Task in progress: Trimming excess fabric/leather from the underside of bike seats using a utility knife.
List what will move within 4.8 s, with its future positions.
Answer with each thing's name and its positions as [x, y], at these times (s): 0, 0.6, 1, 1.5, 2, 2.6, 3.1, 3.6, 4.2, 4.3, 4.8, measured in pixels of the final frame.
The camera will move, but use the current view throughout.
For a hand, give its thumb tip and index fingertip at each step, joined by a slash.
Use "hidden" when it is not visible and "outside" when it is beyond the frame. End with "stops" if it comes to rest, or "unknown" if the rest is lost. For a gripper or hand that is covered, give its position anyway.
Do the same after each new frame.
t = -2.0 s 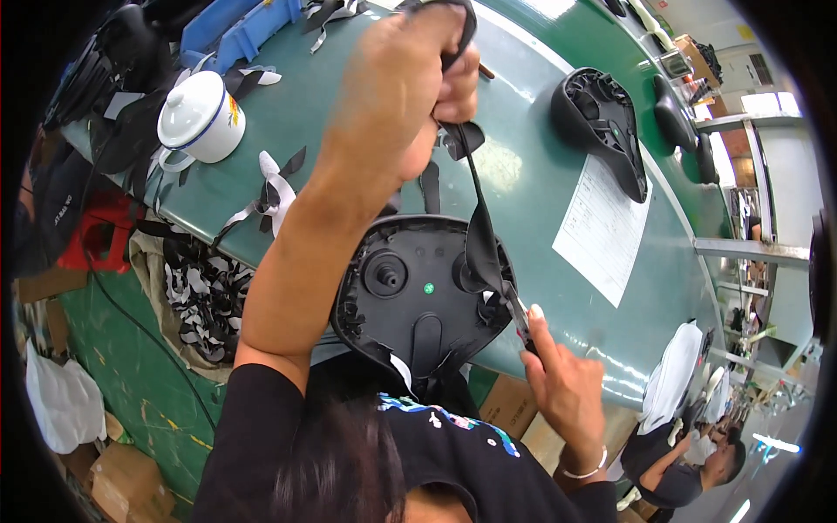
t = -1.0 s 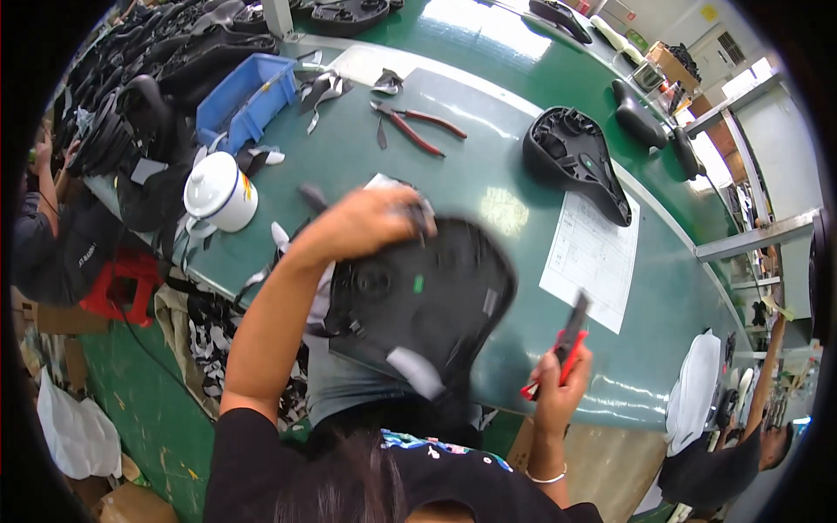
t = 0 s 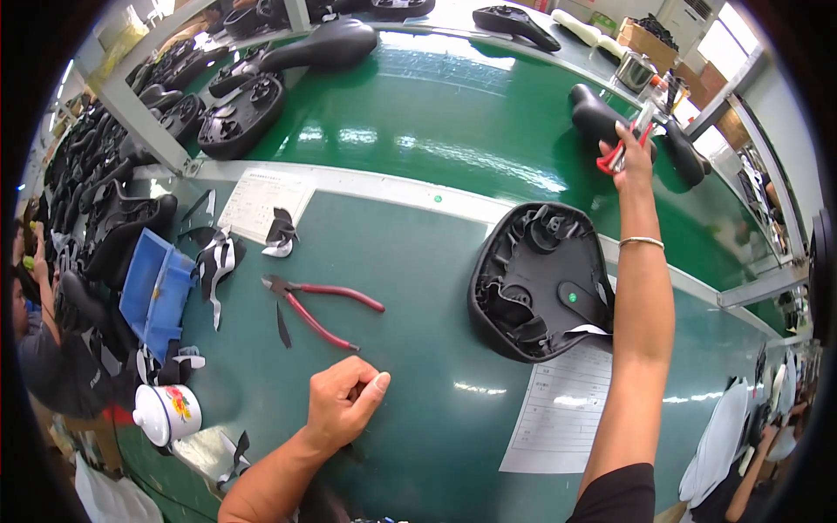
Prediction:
red utility knife: [629, 139] outside [454, 482] [461, 474] [488, 515] outside [447, 521] [408, 511] outside outside outside
black bike seat: [602, 120] [350, 471] [329, 484] [330, 488] outside outside outside outside [312, 522] [322, 519] [323, 514]
thin black leather strip: hidden hidden hidden hidden hidden hidden hidden hidden hidden [390, 480] [324, 427]
left hand: [383, 375]/[372, 386] [294, 406]/[337, 379] [319, 438]/[330, 410] [320, 432]/[329, 419] [284, 492]/[291, 464] [338, 479]/[329, 453] [352, 484]/[341, 464] [344, 491]/[334, 471] [391, 501]/[394, 494] [386, 492]/[386, 488] [258, 447]/[278, 444]
right hand: [615, 123]/[627, 123] [442, 516]/[415, 510] [478, 494]/[456, 485] [478, 498]/[451, 477] outside/[467, 501] outside outside/[439, 518] [414, 520]/[414, 503] outside outside/[407, 520] outside

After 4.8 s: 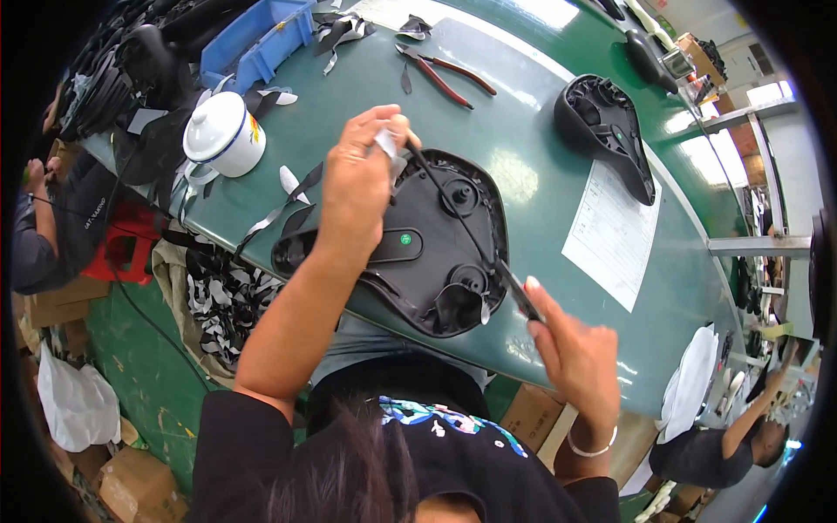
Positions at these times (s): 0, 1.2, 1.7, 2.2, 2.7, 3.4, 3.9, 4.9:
red utility knife: [521, 295] [519, 272] [576, 277] [620, 212] [616, 36] [623, 29] [443, 257] [578, 281]
black bike seat: [416, 243] [435, 239] [429, 249] [450, 123] outside stops
black bike seat: [649, 61] [649, 61] [649, 61] [649, 61] outside outside [537, 111] [416, 251]
thin black leather strip: [425, 170] [368, 124] stops
left hand: [401, 121]/[415, 133] [422, 255]/[397, 208] [433, 308]/[391, 247] [416, 61]/[446, 68] [517, 180]/[516, 175] [522, 176]/[518, 173] [483, 95]/[488, 107] [377, 221]/[367, 221]
right hand: [542, 324]/[537, 280] [515, 301]/[531, 253] [532, 296]/[579, 254] [606, 223]/[614, 216] [609, 23]/[615, 28] [618, 17]/[619, 20] [489, 274]/[473, 235] [530, 307]/[570, 267]

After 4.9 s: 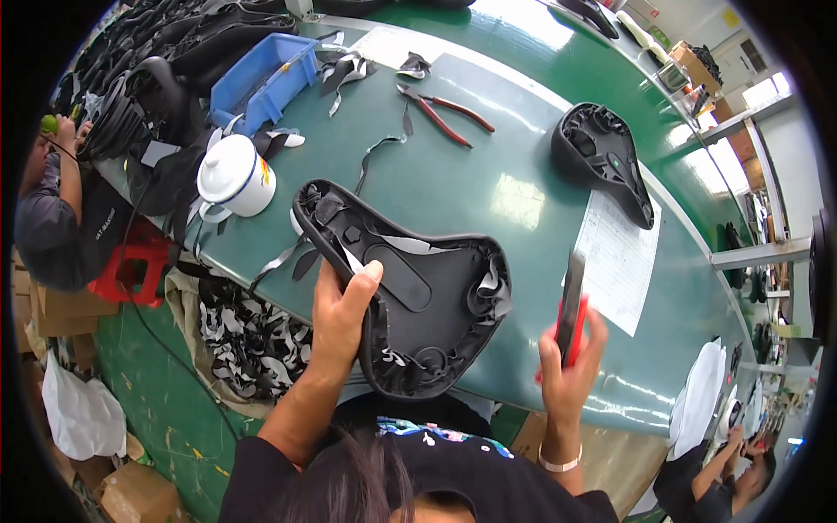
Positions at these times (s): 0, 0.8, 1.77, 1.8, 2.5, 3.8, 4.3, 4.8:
red utility knife: [570, 311] [552, 306] [531, 271] [524, 271] [529, 326] [602, 190] [544, 283] [523, 307]
black bike seat: [412, 294] [423, 315] [452, 299] [450, 311] [429, 7] stops
black bike seat: [600, 157] [600, 157] [600, 157] [600, 157] [600, 157] [601, 161] [446, 277] [436, 265]
black and white leather strip: hidden [456, 269] [428, 240] [413, 245] [506, 284] [479, 302] hidden hidden
left hand: [376, 266]/[367, 265] [496, 269]/[469, 272] [381, 178]/[423, 210] [371, 205]/[420, 236] [489, 278]/[477, 276] [446, 312]/[450, 304] [454, 213]/[450, 210] [449, 198]/[436, 193]
right hand: [525, 339]/[562, 298] [537, 331]/[559, 280] [549, 305]/[531, 267] [547, 300]/[524, 264] [538, 352]/[526, 304] [584, 190]/[596, 182] [532, 309]/[540, 276] [523, 347]/[523, 307]

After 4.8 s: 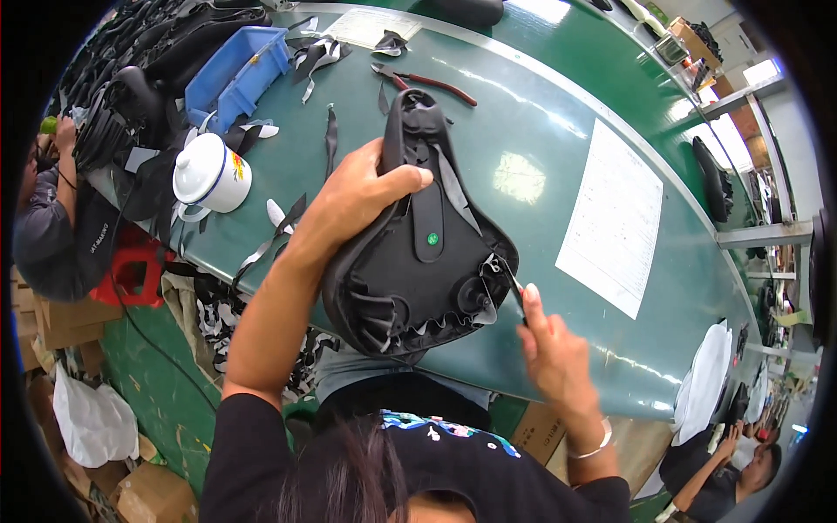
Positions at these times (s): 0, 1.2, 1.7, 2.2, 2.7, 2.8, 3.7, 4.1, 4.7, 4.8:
red utility knife: [515, 290] [512, 267] [509, 249] [493, 261] [527, 327] [528, 327] [658, 249] [677, 160] [659, 135] [648, 143]
black bike seat: [418, 248] [411, 283] [429, 251] outside stops
black bike seat: [713, 177] [713, 177] [713, 177] [713, 177] [713, 177] [713, 177] [713, 177] [688, 102] [682, 68] [682, 71]
black and white leather strip: hidden [471, 226] [444, 171] [333, 290] [440, 272] [475, 285] [466, 154] [510, 210] stops
left hand: [425, 176]/[414, 172] [475, 236]/[459, 238] [445, 169]/[432, 165] [293, 239]/[331, 280] [451, 295]/[451, 269] [501, 263]/[496, 267] [470, 225]/[459, 232] [509, 186]/[500, 186] [508, 163]/[501, 158] [502, 147]/[499, 141]
right hand: [518, 333]/[514, 291] [518, 300]/[518, 251] [519, 299]/[526, 250] [539, 283]/[508, 247] [541, 354]/[535, 309] [539, 361]/[537, 319] [643, 244]/[649, 239] [674, 145]/[681, 148] [653, 128]/[659, 128] [641, 135]/[647, 134]

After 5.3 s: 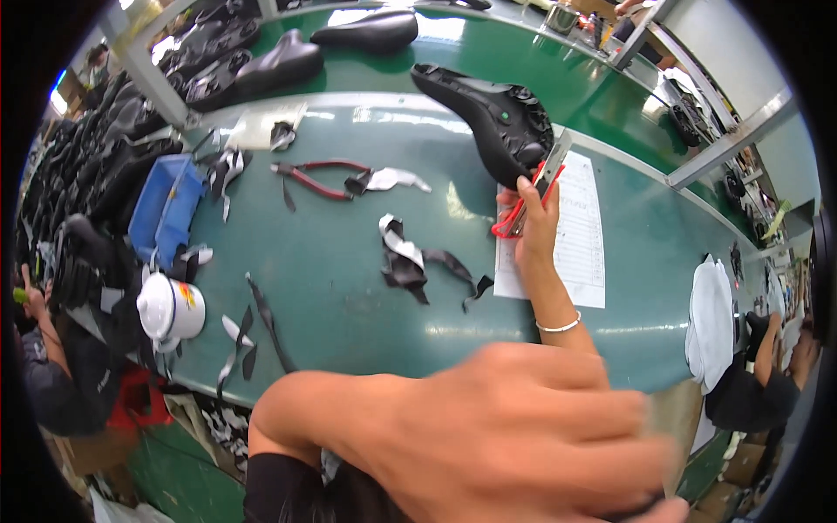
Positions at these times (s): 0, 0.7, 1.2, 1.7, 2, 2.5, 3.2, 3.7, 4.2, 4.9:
red utility knife: [536, 187] [562, 161] [457, 308] [464, 294] [464, 322] [415, 285] [456, 335] [446, 356] [448, 359] [470, 352]
black bike seat: [494, 120] [515, 118] [443, 208] [361, 302] [365, 305] [364, 339] [374, 359] [363, 47] stops
black and white leather strip: hidden hidden hidden hidden hidden hidden [407, 314] [236, 267] [339, 261] [366, 336]
left hand: [586, 479]/[613, 456] [438, 275]/[485, 233] [408, 185]/[403, 181] [345, 232]/[352, 233] [331, 256]/[334, 259] [305, 319]/[305, 306] [409, 313]/[378, 330] [229, 257]/[263, 287] [306, 222]/[320, 243] [325, 335]/[329, 316]
right hand: [524, 179]/[531, 171] [525, 178]/[534, 168] [437, 319]/[443, 290] [493, 311]/[470, 275] [479, 355]/[455, 316] [429, 320]/[433, 253] [478, 351]/[461, 308] [461, 387]/[456, 342] [471, 379]/[457, 339] [503, 381]/[473, 341]

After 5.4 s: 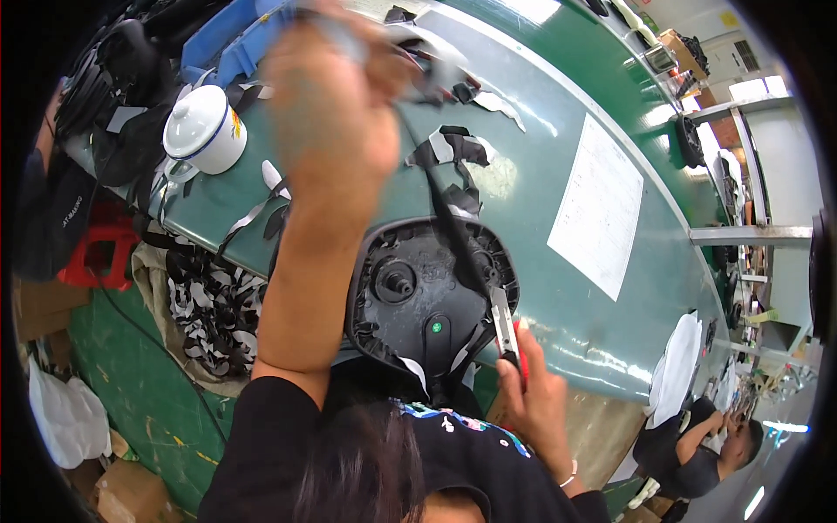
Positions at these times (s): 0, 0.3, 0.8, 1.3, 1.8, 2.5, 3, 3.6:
red utility knife: [507, 337] [543, 330] [609, 131] [539, 151] [570, 172] [529, 260] [488, 337] [550, 210]
black bike seat: [133, 59] [133, 59] [133, 59] hidden [429, 189] [412, 220] [395, 249] [399, 271]
black and white leather strip: [418, 144] [301, 239] [301, 239] [301, 239] [301, 239] hidden hidden hidden
left hand: outside/[340, 22] [418, 136]/[406, 122] [168, 105]/[171, 104] [124, 41]/[111, 55] [438, 296]/[431, 288] [440, 158]/[428, 169] [384, 190]/[380, 196] [438, 242]/[443, 189]
right hand: [503, 367]/[523, 324] [501, 346]/[533, 306] [615, 116]/[606, 119] [541, 136]/[541, 128] [558, 177]/[565, 163] [520, 280]/[533, 238] [481, 357]/[509, 312] [510, 243]/[533, 199]

